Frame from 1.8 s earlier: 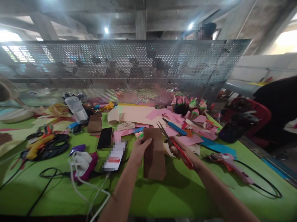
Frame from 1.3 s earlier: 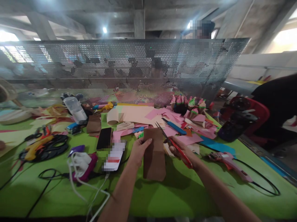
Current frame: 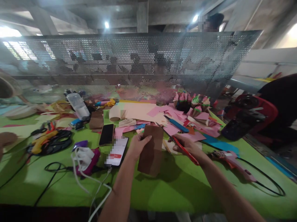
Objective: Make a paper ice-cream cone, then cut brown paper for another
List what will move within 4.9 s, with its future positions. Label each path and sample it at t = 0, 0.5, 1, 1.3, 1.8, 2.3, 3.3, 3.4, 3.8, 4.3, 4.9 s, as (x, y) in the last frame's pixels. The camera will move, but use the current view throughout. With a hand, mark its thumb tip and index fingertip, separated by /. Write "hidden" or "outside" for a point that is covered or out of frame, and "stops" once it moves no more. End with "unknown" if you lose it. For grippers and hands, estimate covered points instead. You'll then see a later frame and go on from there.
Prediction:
brown paper sheet: (151, 150) (149, 150) (149, 149) (152, 150) (153, 150) (152, 151) (155, 139) (155, 138) (149, 131) (142, 129) (143, 129)
red and yellow scissors: (177, 143) (177, 143) (176, 139) (175, 141) (175, 142) (175, 142) (175, 138) (177, 136) (180, 132) (174, 140) (173, 140)
left hand: (154, 137)/(152, 136) (152, 137)/(151, 135) (152, 135)/(150, 134) (154, 136)/(152, 135) (154, 136)/(152, 136) (155, 136)/(152, 135) (152, 131)/(150, 131) (154, 133)/(152, 133) (158, 135)/(154, 139) (149, 130)/(147, 133) (151, 131)/(149, 134)
right hand: (169, 147)/(169, 143) (170, 148)/(170, 145) (170, 146)/(171, 142) (169, 145)/(167, 142) (168, 145)/(167, 143) (167, 144)/(169, 145) (167, 147)/(169, 137) (168, 145)/(171, 135) (172, 137)/(173, 130) (169, 142)/(165, 138) (167, 143)/(163, 139)

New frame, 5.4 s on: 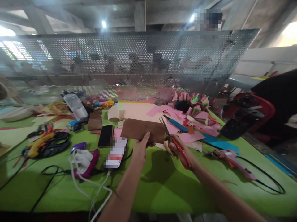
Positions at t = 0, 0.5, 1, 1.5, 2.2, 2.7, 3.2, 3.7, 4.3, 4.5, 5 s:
brown paper sheet: (143, 130) (142, 130) (140, 129) (138, 128) (135, 127) (140, 128) (157, 136) (165, 143) (175, 142) (170, 141) (165, 137)
red and yellow scissors: (173, 141) (173, 141) (173, 142) (172, 142) (171, 144) (176, 138) (184, 140) (196, 143) stops
left hand: (151, 132)/(150, 135) (151, 132)/(149, 135) (148, 131)/(147, 135) (145, 130)/(143, 133) (141, 128)/(139, 129) (144, 130)/(143, 131) (160, 138)/(158, 138) unknown
right hand: (168, 143)/(165, 141) (167, 144)/(165, 142) (167, 145)/(167, 144) (165, 147)/(166, 146) (164, 150)/(165, 148) (172, 141)/(173, 140) (182, 136)/(180, 133) (173, 139)/(167, 141) (174, 136)/(172, 142) (173, 139)/(172, 143) (179, 134)/(176, 134)

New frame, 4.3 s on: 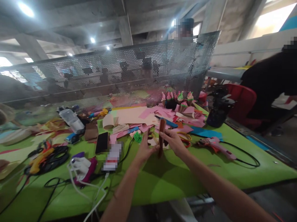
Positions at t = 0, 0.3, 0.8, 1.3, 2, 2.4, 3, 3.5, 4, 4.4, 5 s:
brown paper sheet: (161, 138) (157, 138) (154, 135) (156, 131) (154, 140) (153, 143) (143, 146) (155, 163) (154, 164) (152, 164) (151, 165)
left hand: (161, 146)/(151, 129) (162, 147)/(159, 135) (140, 135)/(139, 133) (142, 135)/(142, 133) (138, 130)/(145, 131) (130, 130)/(144, 134) (144, 153)/(143, 156) (163, 195)/(163, 171) (156, 195)/(159, 174) (146, 194)/(150, 174) (166, 193)/(166, 172)
right hand: (158, 133)/(160, 139) (157, 135)/(160, 140) (164, 131)/(163, 131) (163, 131)/(164, 128) (161, 135)/(161, 132) (160, 136)/(158, 134) (156, 146)/(153, 138) (171, 158)/(162, 148) (181, 194)/(165, 174) (187, 176)/(176, 169) (171, 125)/(170, 121)

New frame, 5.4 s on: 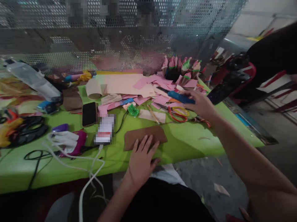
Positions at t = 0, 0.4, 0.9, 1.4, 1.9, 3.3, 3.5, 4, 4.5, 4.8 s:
blue utility knife: (180, 97) (201, 145) (197, 148) (200, 147) (199, 146) (196, 148) (195, 149) (191, 151) (184, 152) (185, 153)
left hand: (159, 158)/(159, 142) (159, 151)/(161, 137) (159, 152)/(162, 138) (159, 152)/(162, 138) (158, 152)/(161, 138) (163, 155)/(163, 139) (163, 156)/(163, 139) (163, 156)/(164, 140) (150, 148)/(156, 138) (154, 154)/(158, 139)
right hand: (182, 104)/(180, 95) (201, 148)/(194, 139) (198, 151)/(190, 143) (200, 151)/(192, 143) (199, 151)/(192, 142) (196, 153)/(188, 144) (196, 154)/(188, 145) (192, 156)/(185, 147) (187, 156)/(180, 148) (187, 158)/(181, 149)

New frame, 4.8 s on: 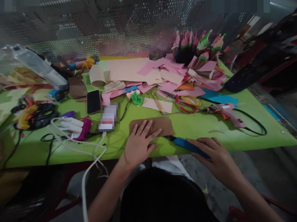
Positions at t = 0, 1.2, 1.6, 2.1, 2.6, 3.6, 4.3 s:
brown paper sheet: (151, 128) (155, 128) (156, 128) (156, 129) (157, 129) (157, 130) (154, 128)
blue utility knife: (189, 146) (184, 148) (181, 150) (175, 149) (169, 150) (157, 156) (200, 124)
right hand: (192, 150)/(186, 141) (186, 152)/(179, 142) (184, 154)/(177, 145) (179, 155)/(173, 145) (175, 156)/(169, 146) (162, 159)/(155, 151) (197, 127)/(196, 117)

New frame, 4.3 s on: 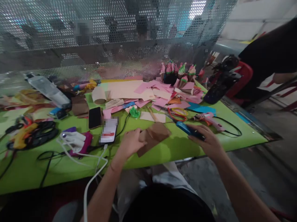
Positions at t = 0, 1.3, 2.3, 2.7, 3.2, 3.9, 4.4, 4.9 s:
brown paper sheet: (153, 138) (157, 145) (156, 148) (156, 150) (149, 137) (148, 139) stops
blue utility knife: (190, 130) (190, 134) (187, 138) (188, 137) (183, 145) (185, 147) (187, 150) (185, 150)
left hand: (145, 143)/(142, 136) (138, 143)/(152, 140) (150, 167)/(159, 149) (148, 161)/(158, 153) (147, 144)/(140, 127) (148, 146)/(154, 138) (150, 148)/(155, 139) (157, 155)/(158, 141)
right hand: (188, 133)/(186, 125) (191, 138)/(188, 131) (188, 142)/(185, 134) (188, 141)/(185, 132) (185, 148)/(179, 140) (186, 149)/(181, 142) (189, 151)/(182, 144) (189, 153)/(181, 145)

